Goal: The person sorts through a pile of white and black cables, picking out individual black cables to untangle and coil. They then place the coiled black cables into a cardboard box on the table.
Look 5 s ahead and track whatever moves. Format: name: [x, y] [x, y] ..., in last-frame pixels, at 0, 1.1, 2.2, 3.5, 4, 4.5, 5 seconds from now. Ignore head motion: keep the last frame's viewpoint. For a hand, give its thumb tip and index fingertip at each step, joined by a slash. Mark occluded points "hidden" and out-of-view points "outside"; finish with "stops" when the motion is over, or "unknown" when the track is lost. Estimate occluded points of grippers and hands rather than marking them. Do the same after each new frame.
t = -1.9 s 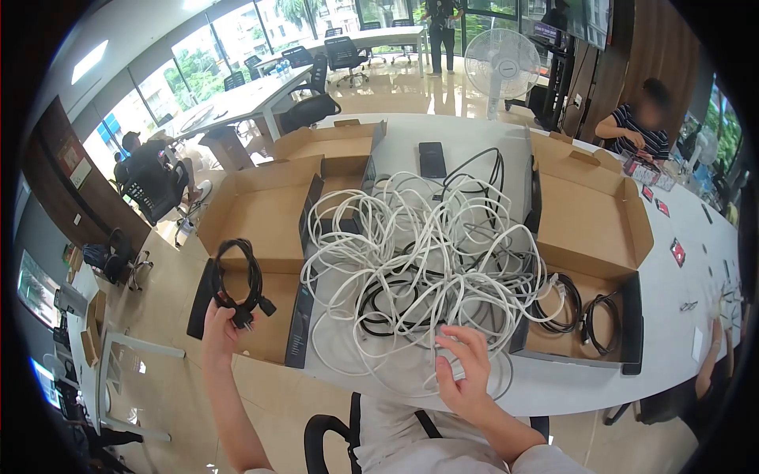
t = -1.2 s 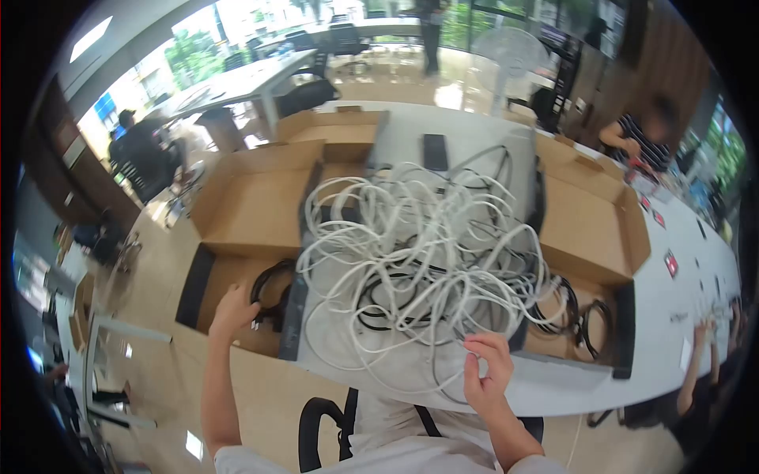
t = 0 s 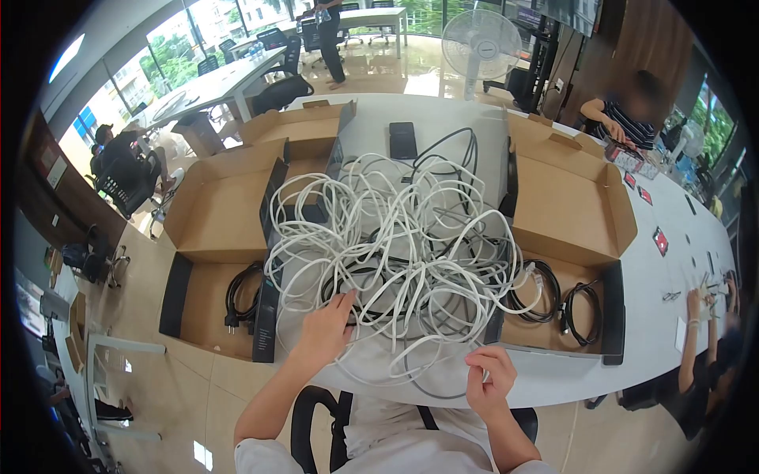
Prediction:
black power cable: [379, 290] [357, 285] [349, 286] [535, 221] [671, 228] [606, 256] [578, 265]
left hand: [347, 330]/[353, 295] [324, 290]/[313, 289] [289, 227]/[298, 243] [382, 258]/[372, 221] [346, 247]/[351, 219] [413, 307]/[421, 282] [409, 286]/[421, 258]
right hand: [478, 362]/[471, 361] [455, 363]/[445, 364] [474, 366]/[471, 357] [636, 191]/[608, 206] unknown

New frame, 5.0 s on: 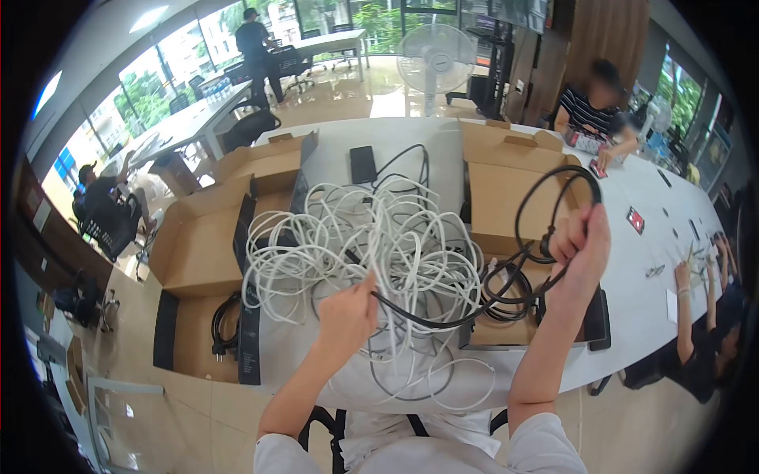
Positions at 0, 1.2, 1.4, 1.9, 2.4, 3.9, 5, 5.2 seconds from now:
black power cable: [528, 258] [489, 288] [493, 289] [495, 282] [519, 299] [407, 241] [407, 244] [432, 234]
left hand: [370, 300]/[376, 273] [524, 289]/[558, 294] [539, 307]/[577, 279] [532, 366]/[567, 355] [483, 324]/[506, 256] [225, 218]/[232, 196] [224, 213]/[224, 192] [293, 208]/[281, 195]
right hand: [604, 207]/[584, 221] [459, 281]/[457, 247] [472, 277]/[464, 262] [427, 276]/[433, 267] [511, 223]/[493, 237] [518, 205]/[525, 175] [513, 205]/[507, 185] [492, 213]/[487, 194]

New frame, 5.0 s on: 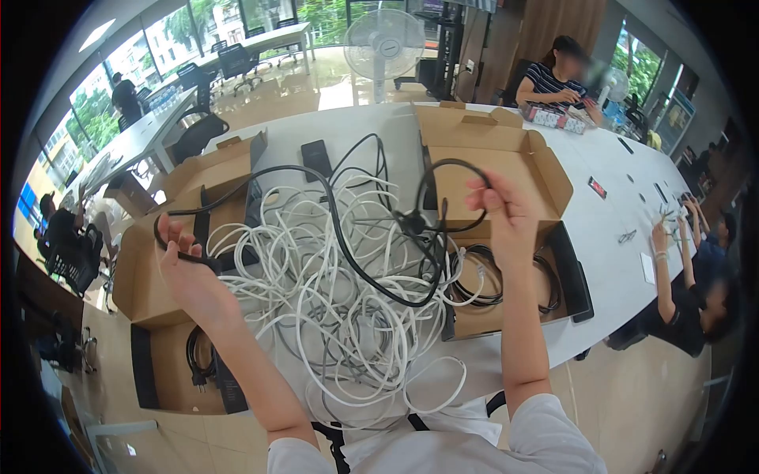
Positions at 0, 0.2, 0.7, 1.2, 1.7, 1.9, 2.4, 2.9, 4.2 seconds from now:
black power cable: [379, 249] [404, 232] [411, 242] [427, 235] [436, 226] [420, 209] [386, 217] [375, 225] [388, 258]
left hand: [173, 241]/[170, 216] [246, 223]/[232, 209] [300, 242]/[280, 210] [443, 304]/[440, 277] [414, 267]/[425, 259] [372, 249]/[390, 240] [323, 226]/[348, 213] [345, 238]/[369, 219] [273, 215]/[281, 195]
right hand: [488, 191]/[480, 171] [466, 201]/[458, 182] [458, 216]/[451, 188] [501, 189]/[478, 180] [563, 195]/[573, 158] [573, 196]/[580, 160] [549, 225]/[531, 185] [494, 236]/[475, 211] [457, 329]/[445, 269]

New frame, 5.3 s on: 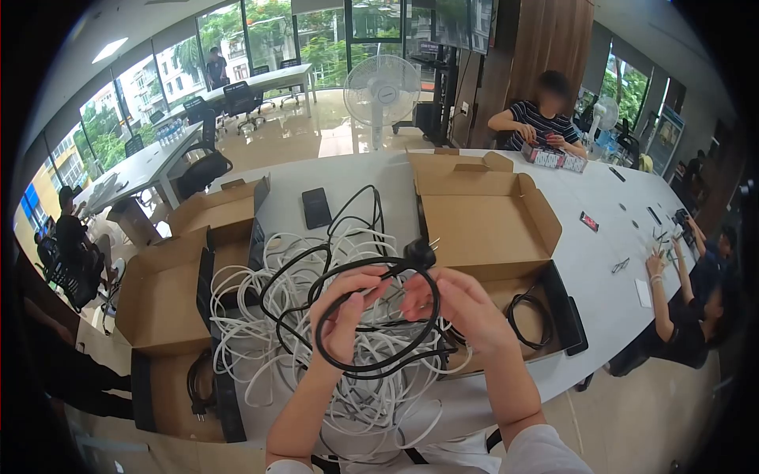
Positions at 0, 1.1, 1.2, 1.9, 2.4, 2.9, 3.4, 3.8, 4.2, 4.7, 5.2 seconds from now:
black power cable: [370, 314] [342, 317] [336, 315] [328, 283] [327, 279] [381, 278] [400, 274] [383, 275] [393, 284] [402, 285] [406, 290]
left hand: [357, 293]/[374, 280] [340, 328]/[356, 312] [331, 326]/[346, 312] [226, 276]/[257, 302] [222, 288]/[254, 309] [349, 286]/[374, 304] [406, 317]/[409, 301] [361, 307]/[361, 312] [372, 302]/[393, 265] [387, 317]/[384, 288] [381, 312]/[385, 295]
right hand: [444, 280]/[407, 284] [428, 260]/[410, 242] [422, 261]/[406, 241] [423, 289]/[430, 263] [425, 286]/[428, 240] [406, 296]/[416, 256] [401, 304]/[403, 297] [428, 256]/[435, 257] [425, 257]/[418, 279] [441, 251]/[427, 268] [461, 238]/[432, 262]

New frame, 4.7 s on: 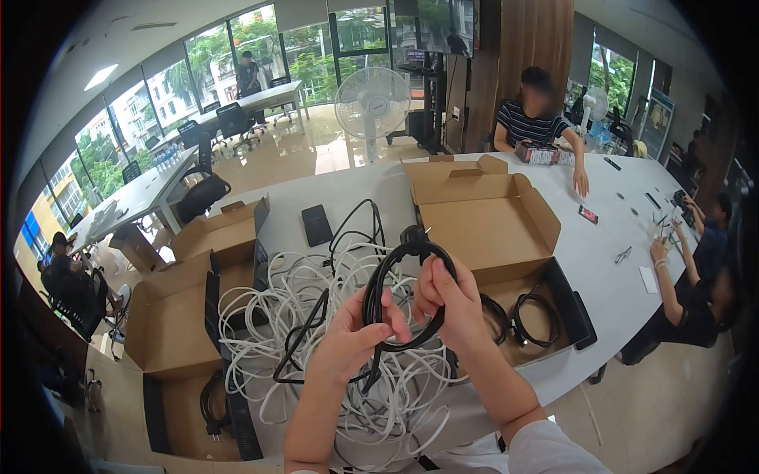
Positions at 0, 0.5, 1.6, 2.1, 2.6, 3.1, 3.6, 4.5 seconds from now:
black power cable: [403, 296] [408, 300] [418, 324] [354, 305] [324, 298] [323, 303] [376, 288] [404, 294]
left hand: [391, 328]/[386, 300] [384, 323]/[388, 307] [352, 312]/[367, 337] [287, 314]/[309, 337] [275, 319]/[303, 336] [257, 316]/[270, 343] [299, 294]/[307, 324] [343, 300]/[355, 330]
right hand: [439, 259]/[427, 277] [458, 245]/[431, 271] [454, 276]/[446, 307] [398, 352]/[392, 297] [367, 399]/[369, 376] [389, 364]/[385, 348] [433, 343]/[419, 270] [431, 287]/[409, 259]

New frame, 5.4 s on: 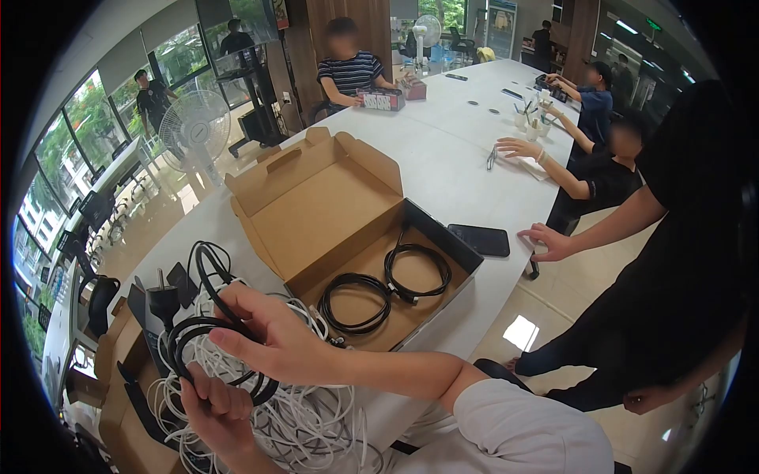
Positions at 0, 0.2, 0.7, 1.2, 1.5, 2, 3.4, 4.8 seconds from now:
black power cable: [213, 344] [212, 342] [220, 341] [194, 347] [214, 344] [207, 360] [243, 375] [223, 367]
left hand: [177, 376]/[200, 392] [177, 373]/[200, 392] [182, 377]/[205, 395] [162, 382]/[188, 397] [190, 382]/[214, 402] [187, 373]/[207, 395] [234, 391]/[211, 385] [203, 376]/[218, 358]
right hand: [216, 334]/[221, 322] [215, 339]/[212, 310] [221, 337]/[219, 305] [238, 276]/[223, 271] [230, 292]/[213, 278] [227, 323]/[202, 298] [294, 354]/[273, 309] [221, 312]/[209, 291]

